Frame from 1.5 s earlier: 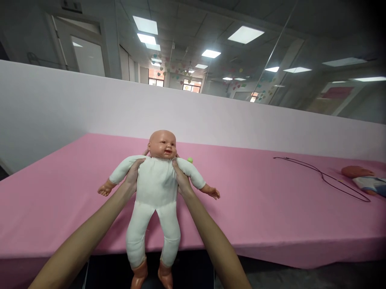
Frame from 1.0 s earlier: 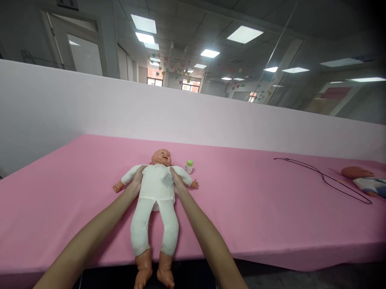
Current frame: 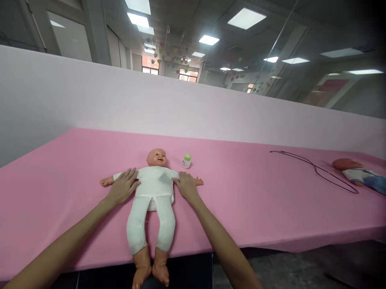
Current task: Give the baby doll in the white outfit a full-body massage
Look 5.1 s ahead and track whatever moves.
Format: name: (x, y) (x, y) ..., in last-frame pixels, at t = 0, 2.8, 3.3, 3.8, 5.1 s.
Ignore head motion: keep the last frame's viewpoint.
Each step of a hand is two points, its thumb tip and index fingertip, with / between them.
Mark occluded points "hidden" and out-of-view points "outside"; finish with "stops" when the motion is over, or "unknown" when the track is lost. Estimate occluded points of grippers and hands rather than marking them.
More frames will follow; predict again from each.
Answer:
left hand: (140, 181)/(139, 172) (155, 147)/(155, 156) (154, 149)/(151, 157) (155, 149)/(150, 157) (153, 157)/(154, 150)
right hand: (172, 177)/(176, 177) (160, 149)/(157, 152) (162, 148)/(159, 154) unknown

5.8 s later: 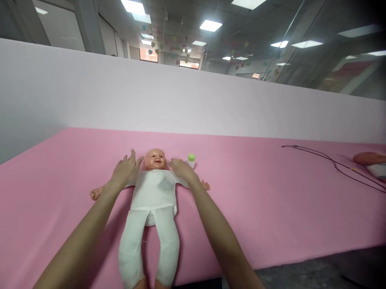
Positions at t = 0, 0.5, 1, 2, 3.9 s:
right hand: (166, 163)/(166, 167) (196, 180)/(198, 182) (195, 171)/(196, 175) (191, 173)/(192, 174) (177, 186)/(173, 179)

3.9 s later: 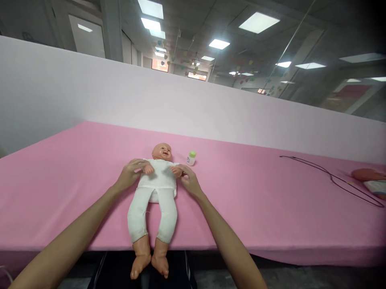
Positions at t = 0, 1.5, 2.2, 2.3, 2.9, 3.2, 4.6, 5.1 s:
right hand: (178, 174)/(175, 168) (181, 171)/(182, 166) (184, 169)/(188, 165) (174, 178)/(174, 172) (198, 165)/(202, 170) (197, 170)/(201, 174) (155, 169)/(161, 150) (170, 162)/(174, 154)

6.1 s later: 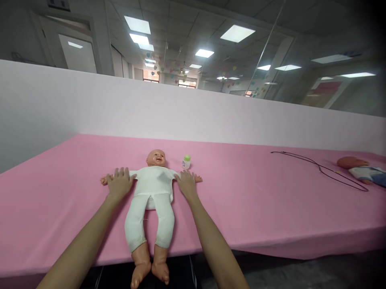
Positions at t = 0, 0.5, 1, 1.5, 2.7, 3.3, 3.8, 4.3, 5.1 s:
left hand: (134, 174)/(129, 170) (121, 178)/(114, 175) unknown
right hand: (176, 174)/(179, 174) (188, 171)/(195, 173) (176, 171)/(180, 166) (173, 165)/(175, 170) (177, 179)/(176, 176) (173, 170)/(174, 173) (177, 181)/(175, 180) (173, 170)/(174, 173) (173, 174)/(171, 174)

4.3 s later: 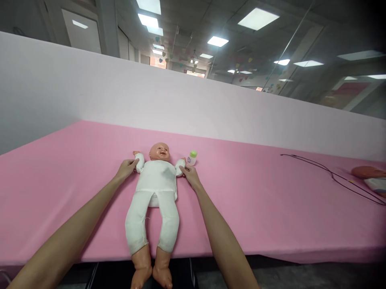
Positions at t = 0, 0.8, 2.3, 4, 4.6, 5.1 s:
baby doll in white outfit: (156, 187) (156, 188) (156, 187) (158, 200) (156, 187) (156, 185)
left hand: (142, 158)/(141, 166) (140, 165)/(140, 162) (122, 159)/(119, 160) (142, 173)/(164, 155) (159, 178)/(157, 168) (158, 175)/(150, 166)
right hand: (179, 166)/(179, 169) (178, 171)/(176, 170) (200, 169)/(200, 171) (128, 191)/(142, 156) (155, 184)/(151, 170) (162, 178)/(170, 169)

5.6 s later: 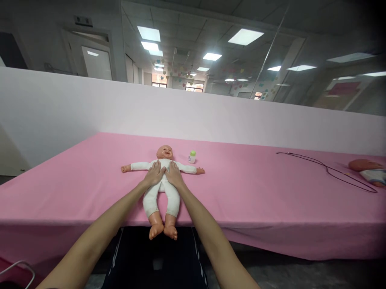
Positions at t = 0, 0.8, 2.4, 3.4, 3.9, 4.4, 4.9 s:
left hand: (165, 167)/(162, 162) (163, 166)/(157, 161) (152, 234)/(158, 226) (134, 230)/(134, 224) (155, 173)/(155, 172) (137, 220)/(137, 214) (149, 182)/(149, 179)
right hand: (165, 168)/(170, 161) (165, 166)/(170, 161) (199, 164)/(199, 169) (198, 159)/(199, 164) (170, 164)/(172, 169) (196, 156)/(198, 162) (177, 158)/(177, 162)

